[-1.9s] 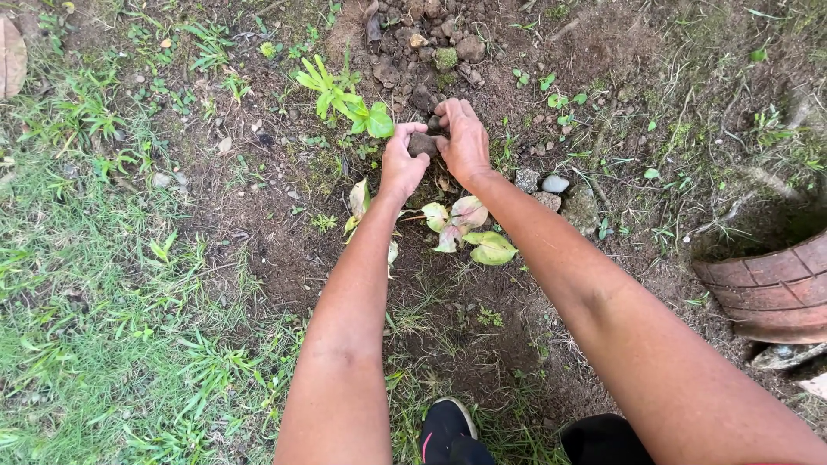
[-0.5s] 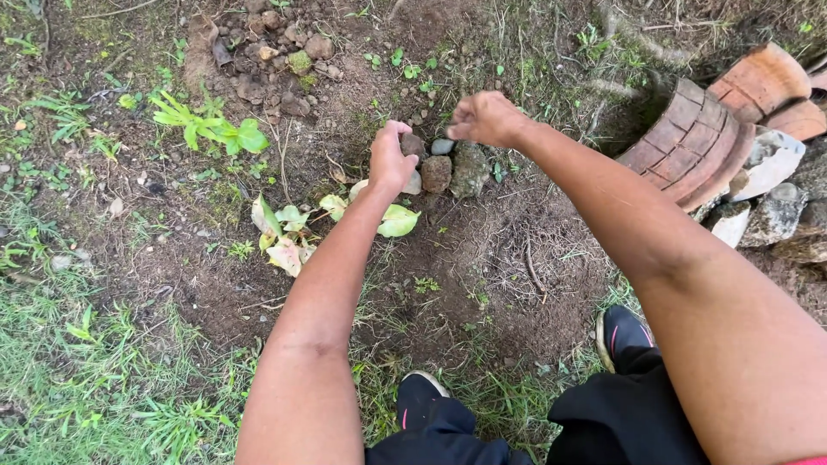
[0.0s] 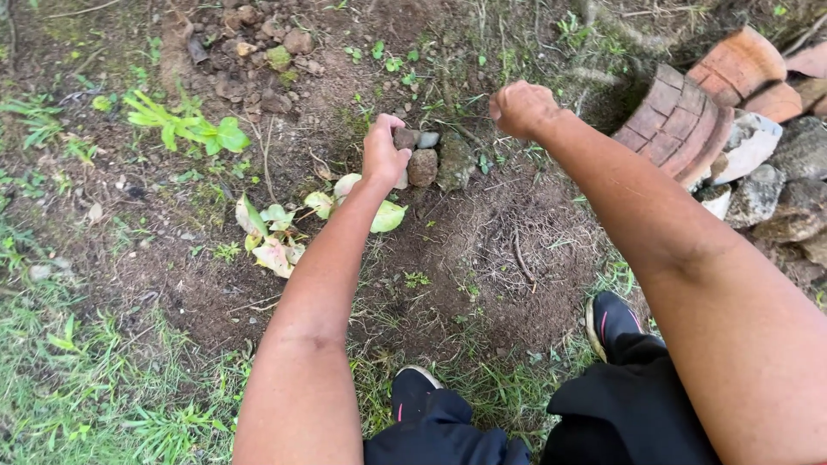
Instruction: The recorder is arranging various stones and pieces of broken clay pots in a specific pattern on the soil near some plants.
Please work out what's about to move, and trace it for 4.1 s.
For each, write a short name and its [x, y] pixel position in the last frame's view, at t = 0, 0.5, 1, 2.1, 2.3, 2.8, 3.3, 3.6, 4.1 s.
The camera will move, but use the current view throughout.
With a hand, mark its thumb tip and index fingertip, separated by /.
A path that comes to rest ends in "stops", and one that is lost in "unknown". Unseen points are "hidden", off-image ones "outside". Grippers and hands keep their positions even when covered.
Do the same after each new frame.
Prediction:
dark grey-brown stone: [404, 138] [450, 145] [475, 178] [354, 180] [350, 178] [350, 193] [343, 193] [356, 179] [398, 156]
left hand: [408, 151]/[399, 126] [456, 160]/[453, 134] [480, 197]/[479, 174] [362, 189]/[351, 170] [356, 188]/[346, 170] [348, 204]/[342, 182] [339, 206]/[336, 186] [361, 190]/[345, 173] [343, 192]/[338, 167]
right hand: [500, 111]/[497, 111] [580, 136]/[576, 128] [619, 140]/[605, 132] [430, 187]/[409, 152] [425, 177]/[398, 159] [362, 162]/[344, 150] [378, 171]/[347, 151] [364, 199]/[344, 162] [406, 172]/[396, 148]

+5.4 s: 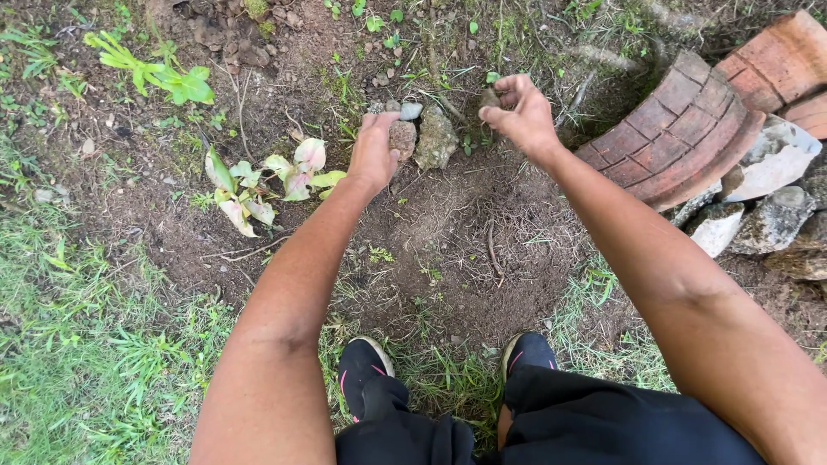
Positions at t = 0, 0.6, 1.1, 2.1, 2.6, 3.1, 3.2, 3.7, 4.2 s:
dark grey-brown stone: [490, 102] [512, 138] [487, 149] stops
left hand: [391, 156]/[397, 116] [413, 148]/[449, 111] [417, 151]/[452, 120] [420, 170]/[455, 135] [426, 169]/[457, 139] [425, 171]/[457, 140] [422, 175]/[457, 141] [419, 169]/[454, 138] [418, 166]/[453, 137]
right hand: [486, 116]/[494, 88] [516, 130]/[509, 122] [502, 141]/[496, 129] [515, 152]/[477, 144] [506, 159]/[481, 151] [520, 169]/[482, 149] [524, 169]/[485, 151] [536, 174]/[487, 150] [537, 173]/[488, 151]

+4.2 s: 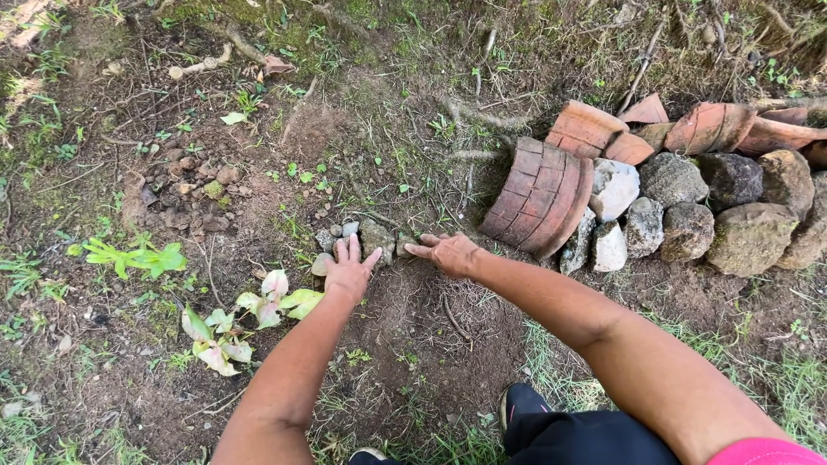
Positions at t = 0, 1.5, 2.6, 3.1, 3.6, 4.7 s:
right hand: [448, 251]/[407, 249] [446, 252]/[402, 242] [446, 249]/[403, 240] [446, 250]/[403, 240] [445, 252]/[404, 238] [453, 253]/[426, 242]

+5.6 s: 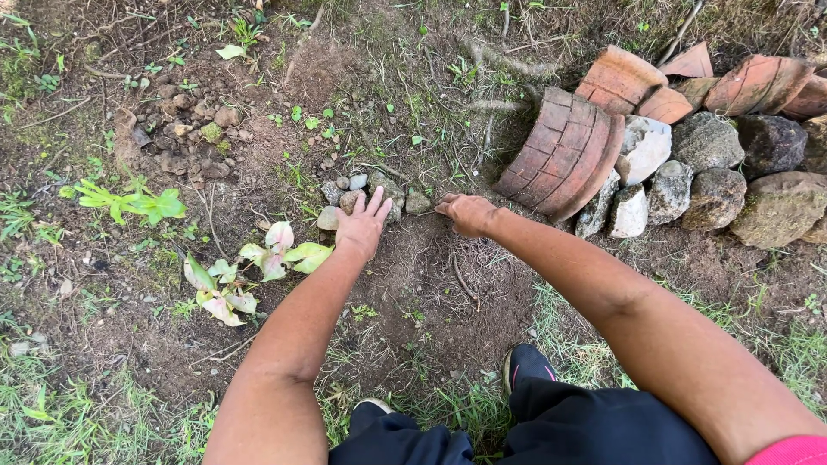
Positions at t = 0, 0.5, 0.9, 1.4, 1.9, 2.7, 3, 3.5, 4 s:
dark grey-brown stone: [416, 201] [416, 201] [416, 201] [421, 216] [424, 213] [424, 227] [423, 228] [430, 236] [460, 215]
left hand: [368, 237]/[390, 198] [371, 236]/[391, 200] [380, 237]/[396, 202] [382, 234]/[394, 193] [381, 235]/[398, 194] [381, 240]/[405, 206] [383, 242]/[407, 204] [382, 239]/[407, 204] [384, 231]/[405, 198]
right hand: [463, 222]/[437, 206] [465, 225]/[434, 200] [458, 227]/[432, 197] [440, 229]/[421, 201] [440, 229]/[424, 200] [434, 233]/[427, 214] [431, 238]/[425, 220] [443, 246]/[434, 232] [469, 224]/[459, 217]

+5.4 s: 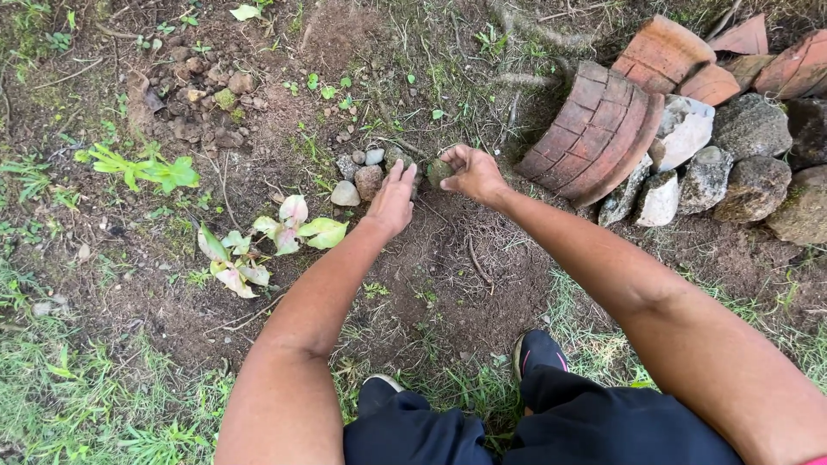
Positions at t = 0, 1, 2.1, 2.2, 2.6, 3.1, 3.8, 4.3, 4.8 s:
left hand: [404, 205]/[411, 163] [408, 219]/[418, 171] [354, 218]/[362, 167] [351, 219]/[353, 176] [340, 232]/[341, 210] [356, 237]/[352, 207] [366, 224]/[366, 190] [380, 221]/[389, 181] [374, 203]/[367, 151]
right hand: [443, 186]/[440, 167] [473, 209]/[444, 175] [477, 216]/[449, 197] [477, 214]/[450, 195] [468, 194]/[433, 178] [438, 204]/[401, 191] [443, 201]/[403, 186] [441, 192]/[402, 171] [365, 125]/[363, 120]

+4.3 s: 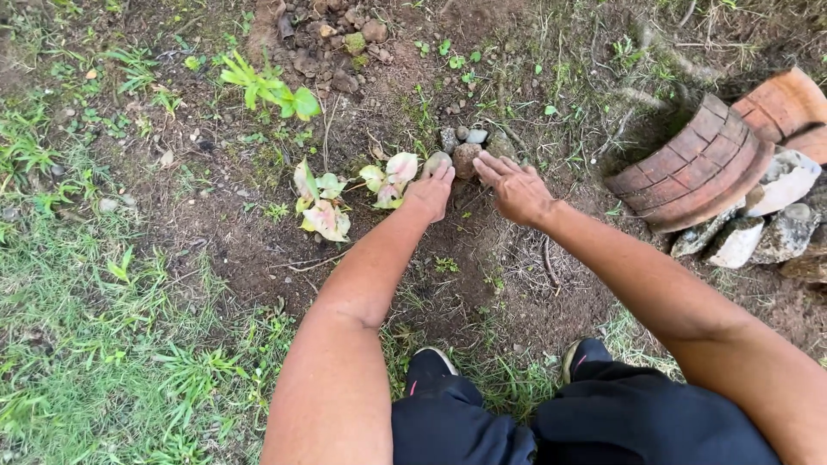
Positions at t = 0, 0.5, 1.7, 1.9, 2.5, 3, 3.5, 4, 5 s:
round brown stone: [375, 30] [375, 30] [375, 30] [360, 24] [358, 5] [356, 17] [352, 16] stops
small green mossy stone: [354, 43] [354, 43] [354, 43] [354, 43] [354, 43] [354, 43] [340, 38] [330, 62] [340, 67]
left hand: [432, 203]/[451, 166] [437, 185]/[445, 130] [382, 155]/[379, 116] [382, 153]/[376, 117] [375, 147]/[365, 115] [366, 144]/[354, 110] [364, 135]/[350, 108] [357, 84]/[336, 73] [341, 89]/[338, 84]
right hand: [510, 192]/[476, 160] [465, 105]/[464, 98] [383, 62]/[387, 35] [382, 59]/[383, 32] [382, 26]/[388, 20] [372, 44]/[370, 24] [361, 55]/[358, 44] [356, 77]/[347, 67] [356, 85]/[343, 69]

